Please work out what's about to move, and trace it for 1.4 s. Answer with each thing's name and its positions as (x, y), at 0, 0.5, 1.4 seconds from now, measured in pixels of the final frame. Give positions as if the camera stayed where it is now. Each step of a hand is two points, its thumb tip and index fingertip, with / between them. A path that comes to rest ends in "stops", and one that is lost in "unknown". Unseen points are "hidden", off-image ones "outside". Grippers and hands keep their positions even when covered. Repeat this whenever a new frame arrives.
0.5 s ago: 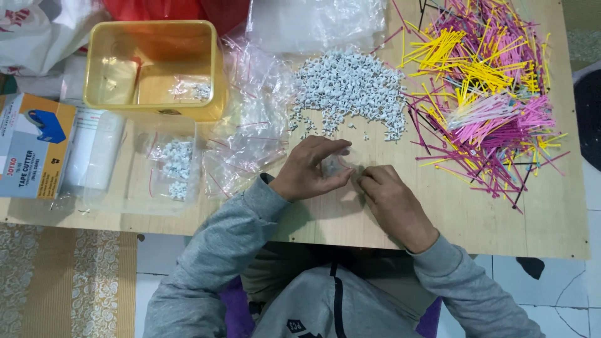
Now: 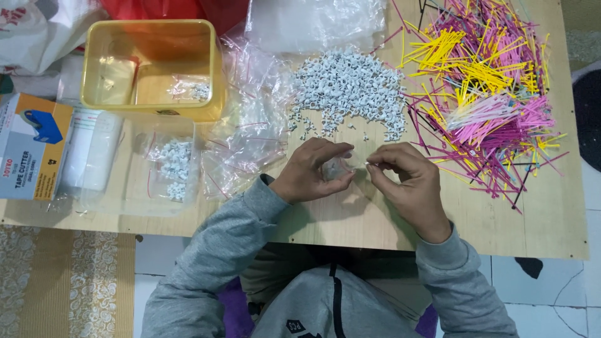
small clear zip bag of white clips: (335, 169) (337, 169) (363, 183)
right hand: (367, 169)/(368, 160) (373, 160)/(369, 154) (374, 185)/(376, 174)

